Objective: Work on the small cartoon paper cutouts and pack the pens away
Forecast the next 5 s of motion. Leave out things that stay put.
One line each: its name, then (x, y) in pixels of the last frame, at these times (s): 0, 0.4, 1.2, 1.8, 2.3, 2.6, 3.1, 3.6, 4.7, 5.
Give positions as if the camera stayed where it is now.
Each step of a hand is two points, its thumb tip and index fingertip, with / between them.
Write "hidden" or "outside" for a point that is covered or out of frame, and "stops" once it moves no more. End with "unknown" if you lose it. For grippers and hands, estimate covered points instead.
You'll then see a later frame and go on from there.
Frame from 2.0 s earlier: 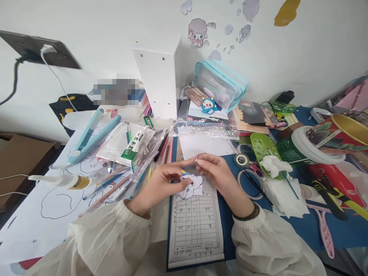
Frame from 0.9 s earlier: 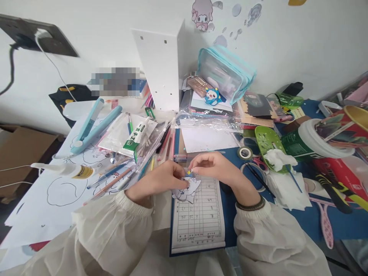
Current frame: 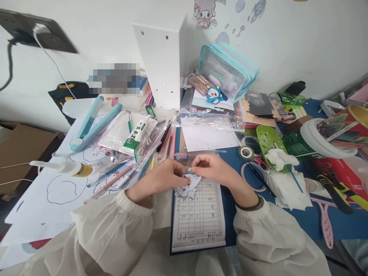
small white cartoon paper cutout: (188, 184) (188, 185) (189, 182) (189, 181) (188, 181) (189, 173) stops
left hand: (188, 182)/(177, 183) (188, 182)/(178, 184) (191, 180)/(183, 185) (189, 178)/(178, 182) (190, 179)/(183, 184) (187, 171)/(173, 172) (189, 171)/(173, 172) (188, 171)/(171, 171) (189, 170)/(180, 176) (188, 170)/(180, 176)
right hand: (192, 171)/(194, 173) (191, 171)/(190, 173) (238, 142)/(235, 143) (234, 145)/(232, 149) (232, 142)/(229, 141) (199, 160)/(202, 161) (201, 152)/(198, 145) (204, 149)/(203, 148) (186, 158)/(184, 158) (186, 159)/(184, 159)

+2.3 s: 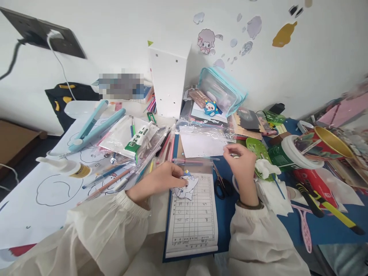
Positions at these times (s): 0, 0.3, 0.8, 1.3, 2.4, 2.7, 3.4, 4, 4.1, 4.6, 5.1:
small white cartoon paper cutout: (186, 186) (187, 177) (187, 178) (187, 177) (188, 177) (188, 177) (188, 178) (188, 179) (188, 178) (189, 175) (189, 175)
left hand: (187, 183)/(180, 188) (185, 176)/(172, 176) (187, 176)/(172, 176) (185, 175)/(170, 175) (187, 174)/(179, 180) (186, 174)/(179, 180) (187, 174)/(182, 180) (188, 176)/(181, 181) (187, 176)/(179, 181) (193, 174)/(185, 178) (193, 173)/(186, 177)
right hand: (226, 151)/(224, 150) (197, 165)/(200, 166) (199, 158)/(197, 152) (202, 155)/(201, 155) (186, 163)/(184, 163) (185, 164)/(183, 163) (186, 164)/(185, 158) (186, 167)/(185, 160) (187, 167)/(185, 159) (222, 142)/(216, 134) (225, 144)/(222, 141)

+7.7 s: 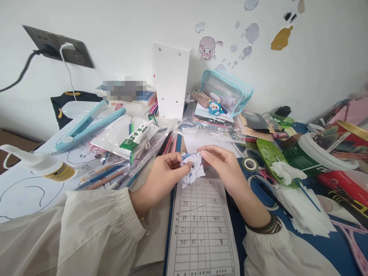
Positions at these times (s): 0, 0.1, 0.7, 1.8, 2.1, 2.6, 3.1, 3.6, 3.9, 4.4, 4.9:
small white cartoon paper cutout: (191, 167) (192, 168) (193, 169) (193, 169) (194, 170) (196, 175) stops
left hand: (197, 164)/(192, 167) (198, 165)/(193, 168) (199, 167)/(186, 173) (199, 166)/(186, 176) (200, 169)/(189, 175) (201, 175)/(191, 179) (200, 175)/(191, 178) (199, 174)/(190, 179) (200, 174)/(189, 178) stops
right hand: (201, 153)/(197, 152) (200, 154)/(197, 156) (232, 140)/(229, 143) (231, 144)/(228, 144) (215, 155)/(213, 159) (207, 166)/(208, 168) (205, 166)/(208, 168) (209, 154)/(202, 148) (202, 163)/(202, 166) (225, 145)/(217, 137) (215, 139)/(211, 138)

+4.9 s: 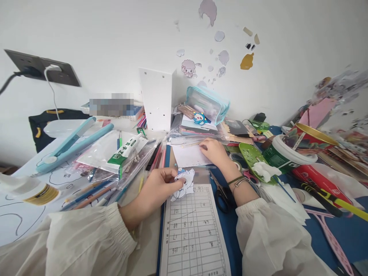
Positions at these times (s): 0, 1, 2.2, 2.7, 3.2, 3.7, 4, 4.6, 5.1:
small white cartoon paper cutout: (183, 182) (183, 179) (174, 169) (176, 169) (177, 170) (176, 170) (176, 169) (179, 171) (179, 172)
left hand: (189, 181)/(177, 185) (189, 177)/(178, 184) (178, 164)/(170, 177) (181, 166)/(172, 177) (181, 167)/(176, 177) (179, 166)/(174, 177) (179, 165)/(174, 175) (182, 169)/(180, 174) (182, 169)/(179, 174)
right hand: (202, 147)/(199, 147) (199, 147)/(197, 150) (184, 166)/(178, 168) (188, 164)/(185, 167) (191, 164)/(186, 162) (189, 172)/(174, 168) (194, 171)/(180, 158) (213, 153)/(206, 151) (201, 146)/(199, 145)

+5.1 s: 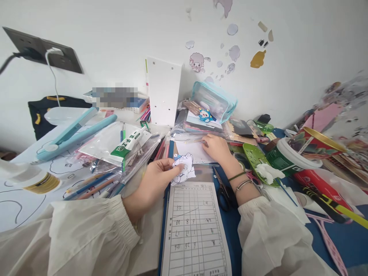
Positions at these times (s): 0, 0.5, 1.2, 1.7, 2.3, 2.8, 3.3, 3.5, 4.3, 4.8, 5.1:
small white cartoon paper cutout: (183, 168) (180, 164) (181, 165) (184, 168) (186, 177) (186, 180) (187, 180) (187, 179) (188, 179) (187, 173) (186, 172)
left hand: (187, 165)/(183, 170) (184, 160)/(177, 170) (184, 161)/(175, 170) (187, 166)/(183, 169) (190, 175)/(184, 181) (190, 178)/(187, 182) (190, 178)/(184, 183) (189, 178)/(185, 183) (191, 178)/(184, 185) (193, 171)/(183, 177) (191, 171)/(183, 175)
right hand: (205, 144)/(202, 143) (207, 147)/(202, 149) (197, 164)/(195, 161) (199, 158)/(196, 149) (192, 164)/(189, 156) (190, 167)/(184, 163) (189, 167)/(184, 163) (185, 169)/(188, 169) (197, 151)/(189, 158) (222, 172)/(218, 174) (217, 177)/(216, 181)

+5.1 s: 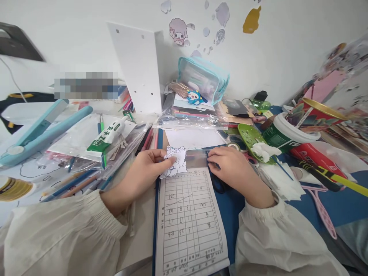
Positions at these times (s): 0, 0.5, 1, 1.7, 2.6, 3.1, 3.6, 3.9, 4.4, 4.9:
right hand: (210, 162)/(209, 166) (213, 161)/(209, 164) (213, 160)/(211, 165) (201, 168)/(192, 167) (194, 160)/(192, 160) (187, 164)/(186, 164) (186, 163)/(192, 167) (186, 163)/(192, 166) (186, 165)/(190, 167) (186, 166)/(190, 167)

